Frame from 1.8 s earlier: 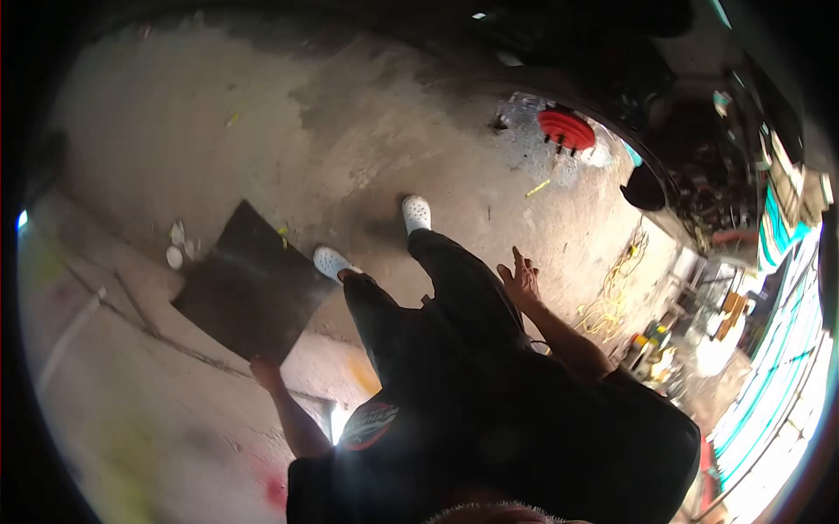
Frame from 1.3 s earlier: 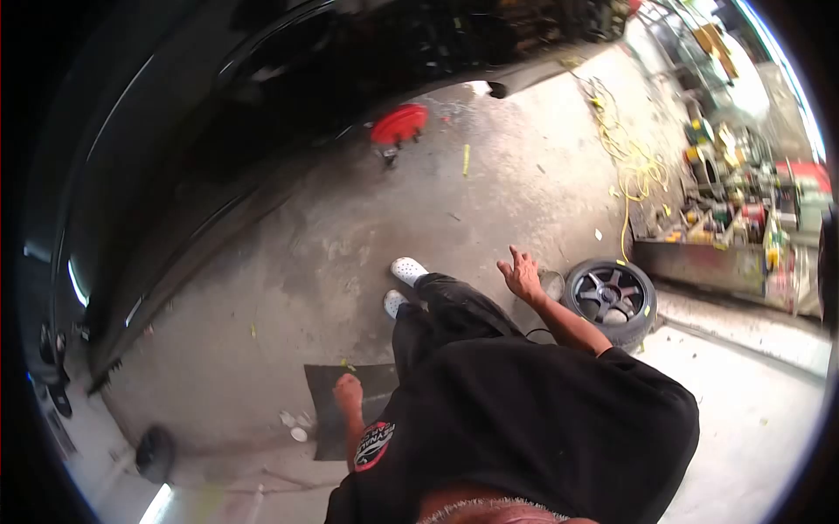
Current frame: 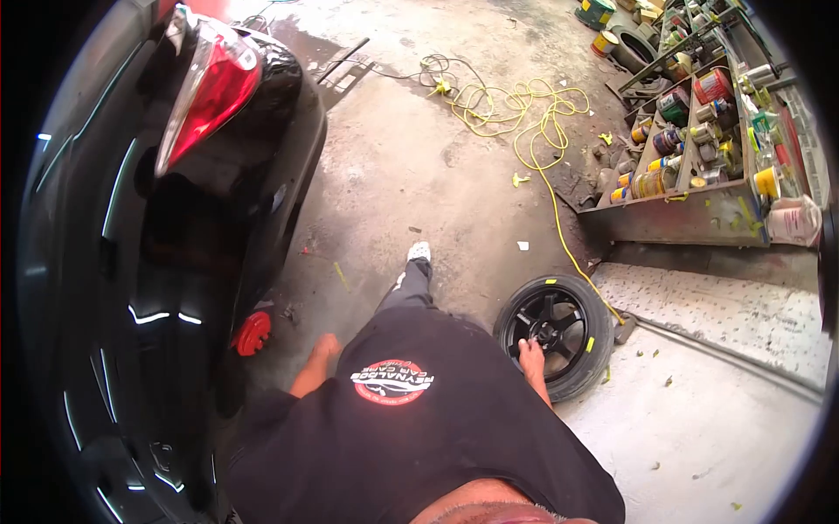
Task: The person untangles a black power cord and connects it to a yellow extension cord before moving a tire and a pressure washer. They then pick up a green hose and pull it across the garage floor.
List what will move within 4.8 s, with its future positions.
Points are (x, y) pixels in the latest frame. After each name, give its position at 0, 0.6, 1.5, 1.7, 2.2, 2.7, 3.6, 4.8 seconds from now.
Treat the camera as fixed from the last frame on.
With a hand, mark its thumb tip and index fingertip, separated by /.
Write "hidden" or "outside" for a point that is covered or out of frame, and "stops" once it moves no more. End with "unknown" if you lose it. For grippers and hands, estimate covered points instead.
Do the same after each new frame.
left hand: (340, 345)/(334, 341) (457, 126)/(451, 127) (477, 10)/(474, 14) outside (493, 15)/(488, 17) outside outside outside
right hand: (524, 340)/(529, 340) (596, 217)/(595, 222) (599, 73)/(602, 78) (586, 38)/(588, 45) outside outside outside outside

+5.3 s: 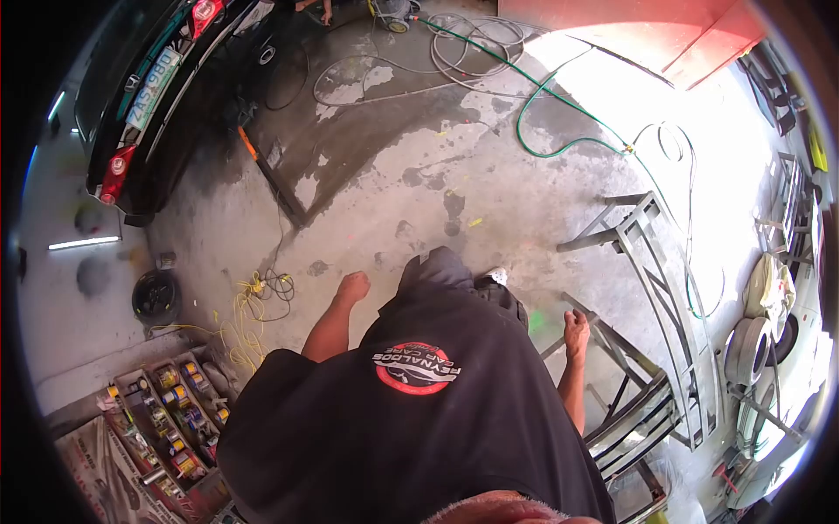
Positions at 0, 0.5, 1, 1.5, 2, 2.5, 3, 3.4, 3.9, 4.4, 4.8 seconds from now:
left hand: (367, 282)/(364, 283) (422, 216)/(419, 216) (444, 81)/(440, 80) (480, 145)/(474, 149) (509, 98)/(501, 100) (502, 126)/(494, 129) (497, 97)/(489, 99) (488, 102)/(481, 104) (472, 102)/(464, 106) (480, 92)/(473, 96) (492, 95)/(483, 98)
right hand: (568, 312)/(575, 311) (583, 247)/(588, 250) (598, 193)/(602, 201) (634, 125)/(636, 131) (634, 103)/(636, 108) (630, 100)/(632, 104) (627, 101)/(630, 107) (623, 100)/(626, 107) (612, 102)/(615, 108) (617, 102)/(619, 107) (624, 105)/(627, 111)

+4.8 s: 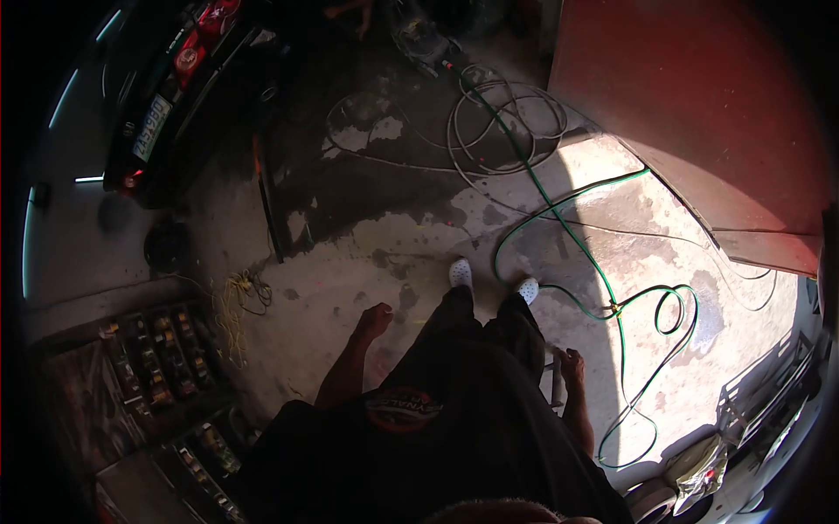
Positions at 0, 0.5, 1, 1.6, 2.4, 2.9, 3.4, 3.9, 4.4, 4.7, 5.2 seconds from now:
left hand: (392, 315)/(389, 308) (403, 315)/(399, 309) (403, 314)/(399, 308) (404, 317)/(400, 312) (403, 313)/(400, 307) (406, 312)/(402, 305) (407, 316)/(403, 310) (411, 315)/(406, 309) (412, 323)/(409, 317) (425, 323)/(423, 317) (436, 316)/(435, 309)
right hand: (560, 351)/(567, 350) (571, 349)/(577, 346) (569, 350)/(575, 350) (569, 351)/(576, 351) (569, 350)/(576, 347) (571, 344)/(577, 342) (572, 350)/(577, 348) (573, 350)/(579, 348) (568, 362)/(571, 361) (563, 376)/(565, 376) (565, 367)/(568, 365)

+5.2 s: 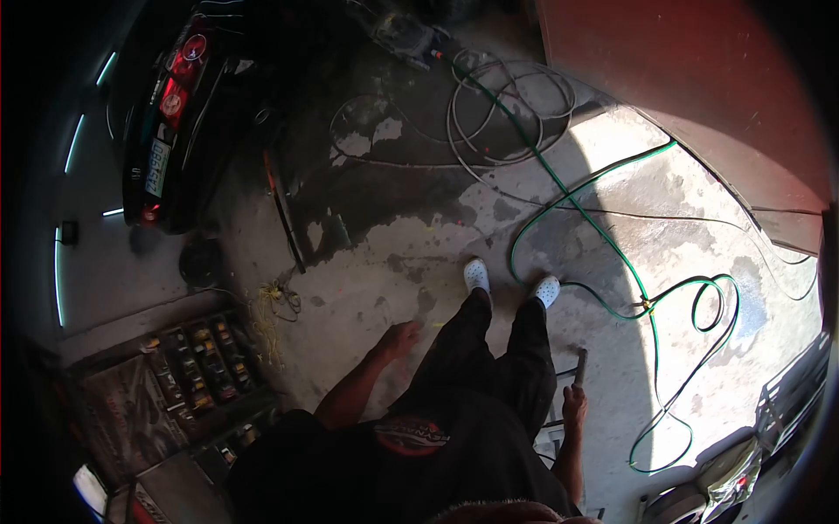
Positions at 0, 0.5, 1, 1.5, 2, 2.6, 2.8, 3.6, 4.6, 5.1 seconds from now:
left hand: (418, 336)/(418, 328) (420, 337)/(420, 329) (420, 337)/(420, 329) (420, 339)/(420, 331) (423, 337)/(422, 334) (435, 335)/(435, 327) (434, 335)/(432, 327) (466, 240)/(466, 234) (503, 109)/(497, 112) (521, 108)/(514, 112)
right hand: (567, 389)/(573, 385) (565, 391)/(571, 388) (567, 388)/(572, 386) (568, 386)/(574, 383) (572, 386)/(577, 384) (600, 397)/(607, 393) (608, 395)/(615, 391) (681, 192)/(684, 179) unknown

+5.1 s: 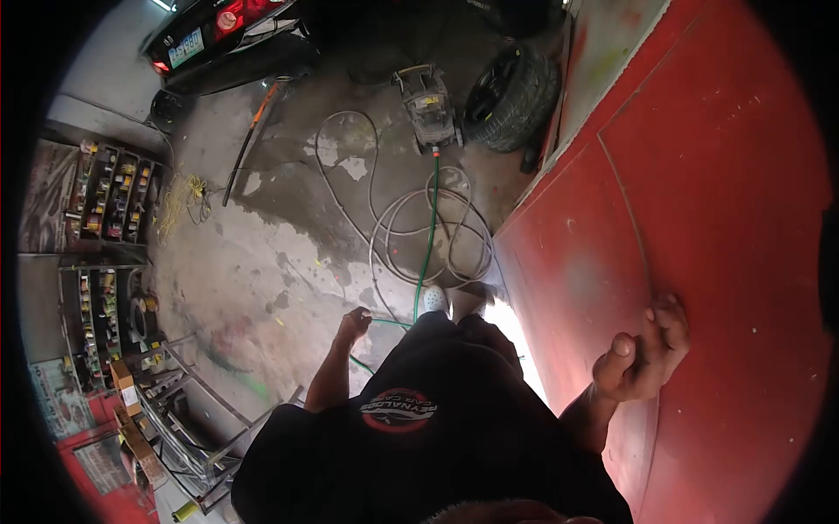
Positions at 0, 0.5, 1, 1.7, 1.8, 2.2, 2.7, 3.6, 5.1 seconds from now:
left hand: (370, 318)/(368, 313) (363, 335)/(360, 331) (351, 320)/(349, 316) (354, 312)/(352, 306) (356, 312)/(354, 306) (358, 311)/(358, 312) (357, 320)/(354, 321) (358, 319)/(358, 319) (360, 314)/(359, 313)
right hand: (631, 335)/(650, 304) (630, 306)/(647, 286) (627, 284)/(639, 273) (623, 283)/(636, 269) stops

